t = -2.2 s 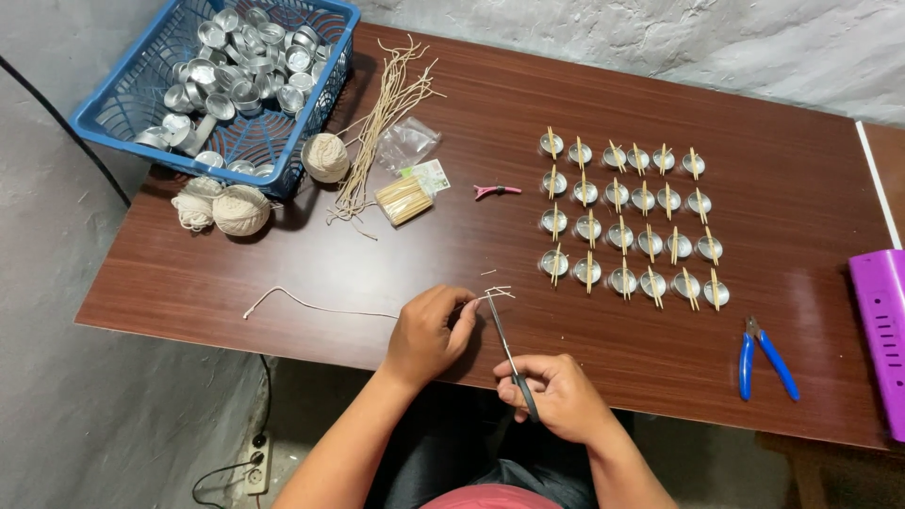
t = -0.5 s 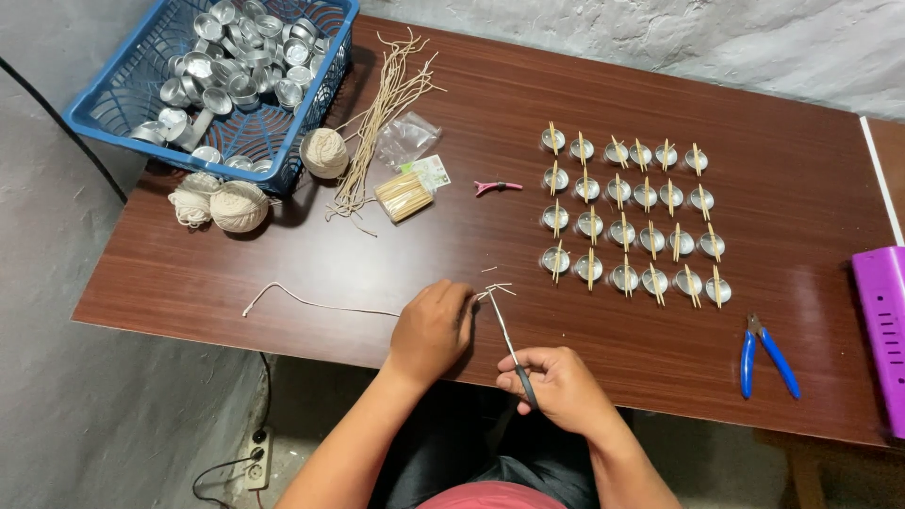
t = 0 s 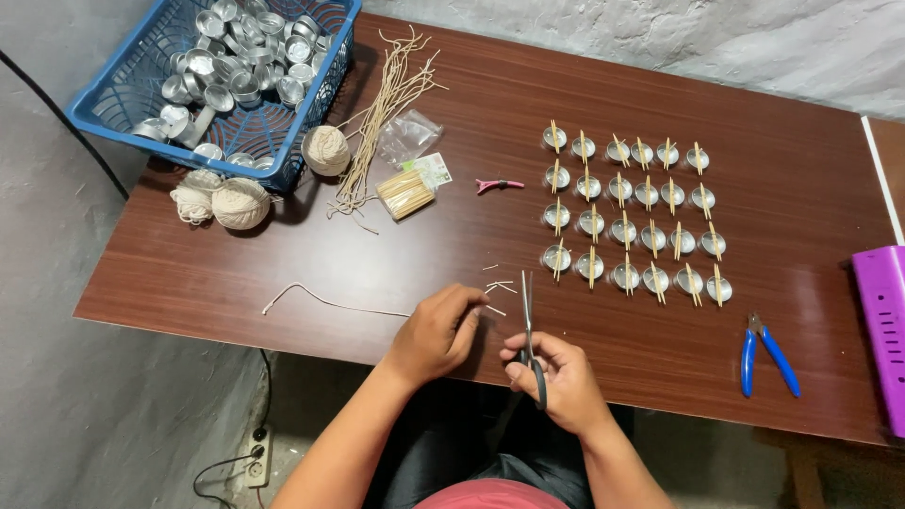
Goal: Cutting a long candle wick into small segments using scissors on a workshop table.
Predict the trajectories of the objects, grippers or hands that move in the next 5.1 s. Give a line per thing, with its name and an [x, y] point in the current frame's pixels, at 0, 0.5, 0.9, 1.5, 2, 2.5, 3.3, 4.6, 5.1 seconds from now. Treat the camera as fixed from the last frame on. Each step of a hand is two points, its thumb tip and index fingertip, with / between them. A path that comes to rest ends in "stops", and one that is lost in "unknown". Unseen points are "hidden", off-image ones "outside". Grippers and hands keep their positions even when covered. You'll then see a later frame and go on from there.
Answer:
black-handled scissors: [529, 341] [509, 359] [511, 355] [511, 359] [513, 357] [514, 355] stops
left hand: [474, 310]/[484, 302] [478, 303]/[477, 298] [482, 306]/[481, 294] [475, 298]/[475, 297] [473, 297]/[473, 295] [472, 296]/[472, 293] [476, 300]/[473, 294] [475, 299]/[475, 299] [459, 287]/[461, 290]
right hand: [508, 368]/[507, 347] [492, 389]/[490, 371] [495, 385]/[494, 370] [494, 389]/[496, 377] [497, 389]/[497, 375] [497, 385]/[499, 374] [503, 384]/[503, 377] [495, 393]/[500, 387] [499, 389]/[503, 380]

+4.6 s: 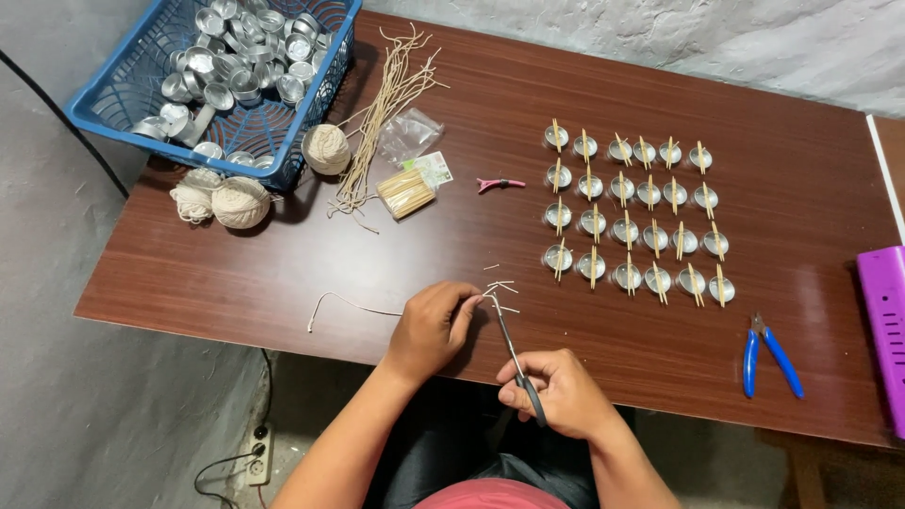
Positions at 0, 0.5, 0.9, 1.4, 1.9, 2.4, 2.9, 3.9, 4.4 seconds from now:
left hand: [476, 298]/[476, 299] [460, 287]/[462, 290] [478, 301]/[477, 300] [479, 301]/[477, 299] [479, 300]/[477, 299] [471, 293]/[470, 290] [474, 302]/[475, 288] [478, 300]/[478, 299] [470, 294]/[470, 297]

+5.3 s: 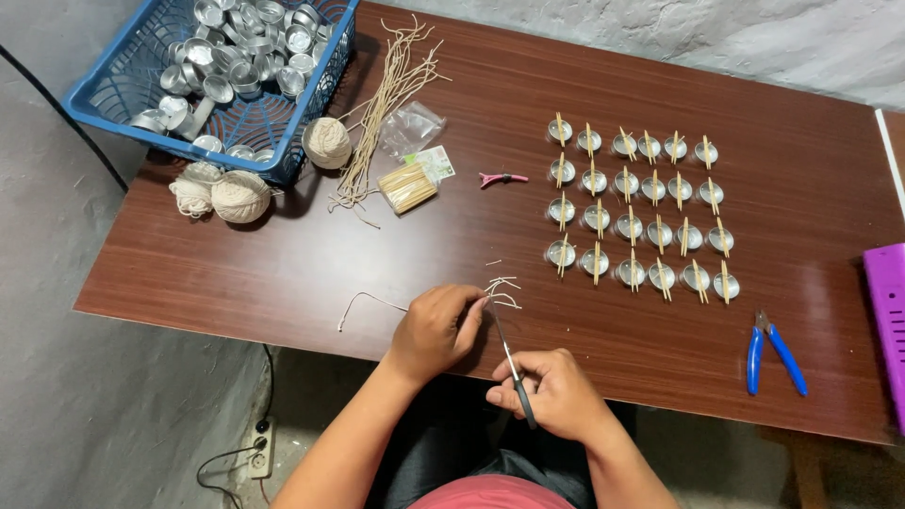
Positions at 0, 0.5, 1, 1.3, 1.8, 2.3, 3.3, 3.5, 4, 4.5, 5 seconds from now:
black-handled scissors: [512, 366] [514, 361] [520, 350] [558, 331] [542, 328] [559, 315] [513, 360] [513, 359] [515, 359] [527, 340] [546, 318]
long white wick string: [396, 307] [397, 307] [393, 309] [406, 303] [409, 309] [407, 303] [398, 296] [397, 296] [398, 295] [398, 295] [422, 300]
left hand: [481, 301]/[481, 299] [480, 301]/[481, 299] [470, 290]/[471, 289] [490, 318]/[493, 306] [488, 337]/[493, 328] [492, 320]/[500, 318] [480, 301]/[480, 299] [479, 301]/[479, 299] [479, 299]/[479, 299] [486, 308]/[486, 305] [501, 337]/[498, 336]
right hand: [486, 395]/[496, 386] [490, 391]/[498, 386] [495, 379]/[505, 379] [523, 354]/[530, 336] [507, 340]/[520, 335] [524, 328]/[537, 321] [492, 389]/[498, 372] [491, 389]/[499, 374] [493, 385]/[501, 375] [502, 369]/[512, 355] [512, 342]/[523, 336]

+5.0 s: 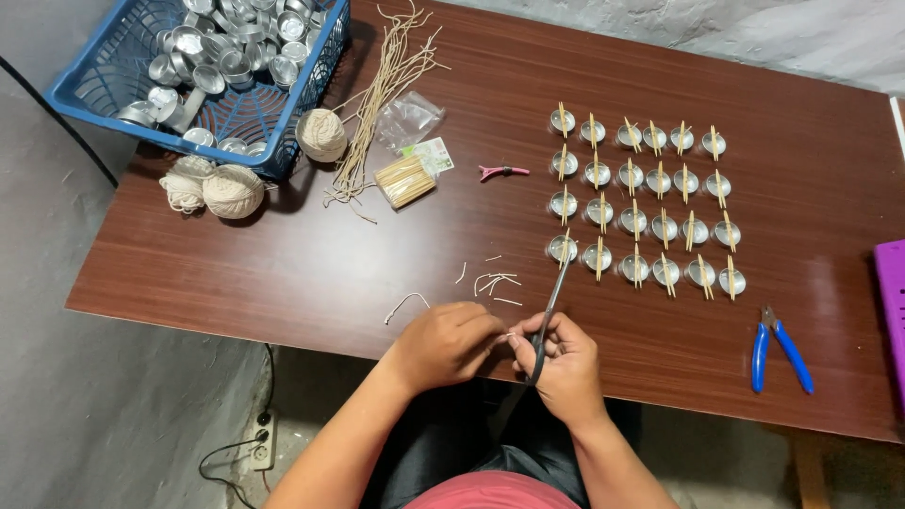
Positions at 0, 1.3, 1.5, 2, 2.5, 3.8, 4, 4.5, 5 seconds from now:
black-handled scissors: [547, 315] [512, 358] [511, 353] [514, 350] [518, 337] [542, 332] [521, 353] stops
long white wick string: [420, 297] [401, 314] [401, 314] [401, 314] [394, 318] [494, 300] [481, 286] [494, 296] [492, 295]
left hand: [501, 336]/[498, 334] [481, 298]/[480, 301] [483, 300]/[481, 303] [481, 296]/[475, 299] [462, 289]/[473, 280] [480, 305]/[483, 302] [467, 291]/[470, 292] [480, 301]/[480, 302] [480, 301]/[479, 304]
right hand: [512, 340]/[524, 333] [487, 385]/[498, 369] [488, 383]/[497, 366] [490, 375]/[500, 365] [495, 368]/[506, 355] [508, 362]/[520, 342] [497, 390]/[511, 372] [493, 385]/[502, 373] [493, 382]/[503, 370]

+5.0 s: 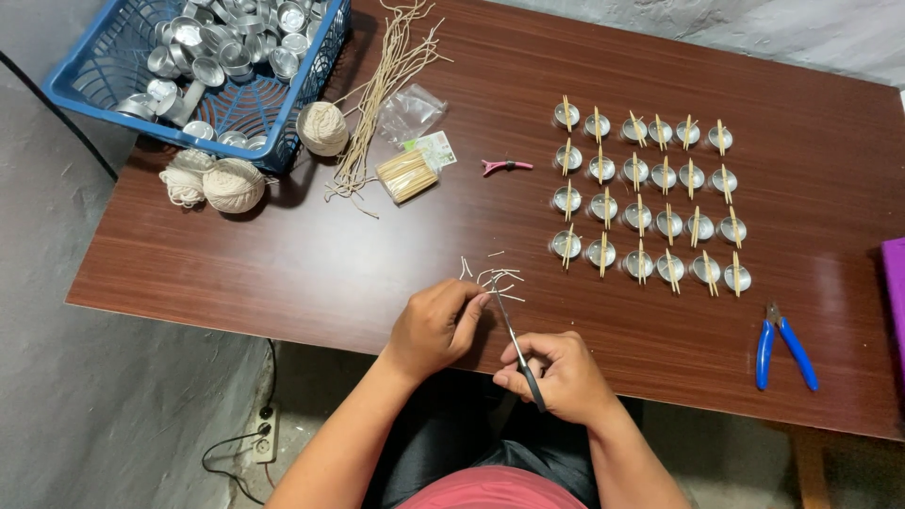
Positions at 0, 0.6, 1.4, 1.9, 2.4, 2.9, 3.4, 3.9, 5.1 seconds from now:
black-handled scissors: [518, 351] [514, 353] [518, 341] [556, 317] [569, 316] [528, 346] [519, 348] [517, 355] [541, 319]
long white wick string: [495, 291] [494, 292] [490, 283] [513, 329] [517, 321] [487, 285] [494, 289] [506, 301] [507, 313]
left hand: [482, 297]/[481, 300] [483, 297]/[482, 302] [479, 291]/[478, 294] [510, 333]/[506, 325] [499, 324]/[508, 319] [471, 291]/[478, 286] [480, 294]/[482, 292] [491, 308]/[488, 308] [494, 317]/[503, 308]
right hand: [495, 379]/[506, 367] [491, 382]/[504, 368] [493, 366]/[507, 363] [521, 336]/[533, 322] [532, 327]/[544, 316] [497, 374]/[510, 353] [493, 379]/[505, 361] [489, 377]/[500, 359] [508, 343]/[518, 322]

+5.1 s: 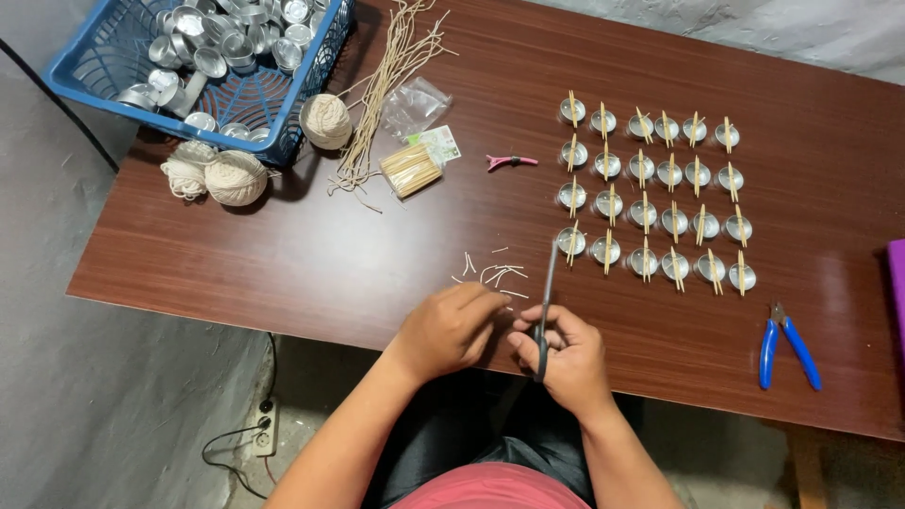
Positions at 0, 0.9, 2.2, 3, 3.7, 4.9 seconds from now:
black-handled scissors: [544, 315] [536, 337] [517, 339] [553, 310] [523, 347] [518, 341]
long white wick string: [511, 310] [487, 277] [502, 288] [515, 325] [486, 280] [503, 292]
left hand: [498, 313]/[507, 304] [471, 282]/[475, 283] [488, 297]/[488, 300] [498, 327]/[515, 319] [468, 284]/[475, 282] [490, 295]/[498, 296]
right hand: [511, 340]/[521, 319] [502, 365]/[515, 342] [496, 364]/[507, 355] [517, 333]/[528, 319] [493, 375]/[509, 357] [494, 366]/[503, 351]

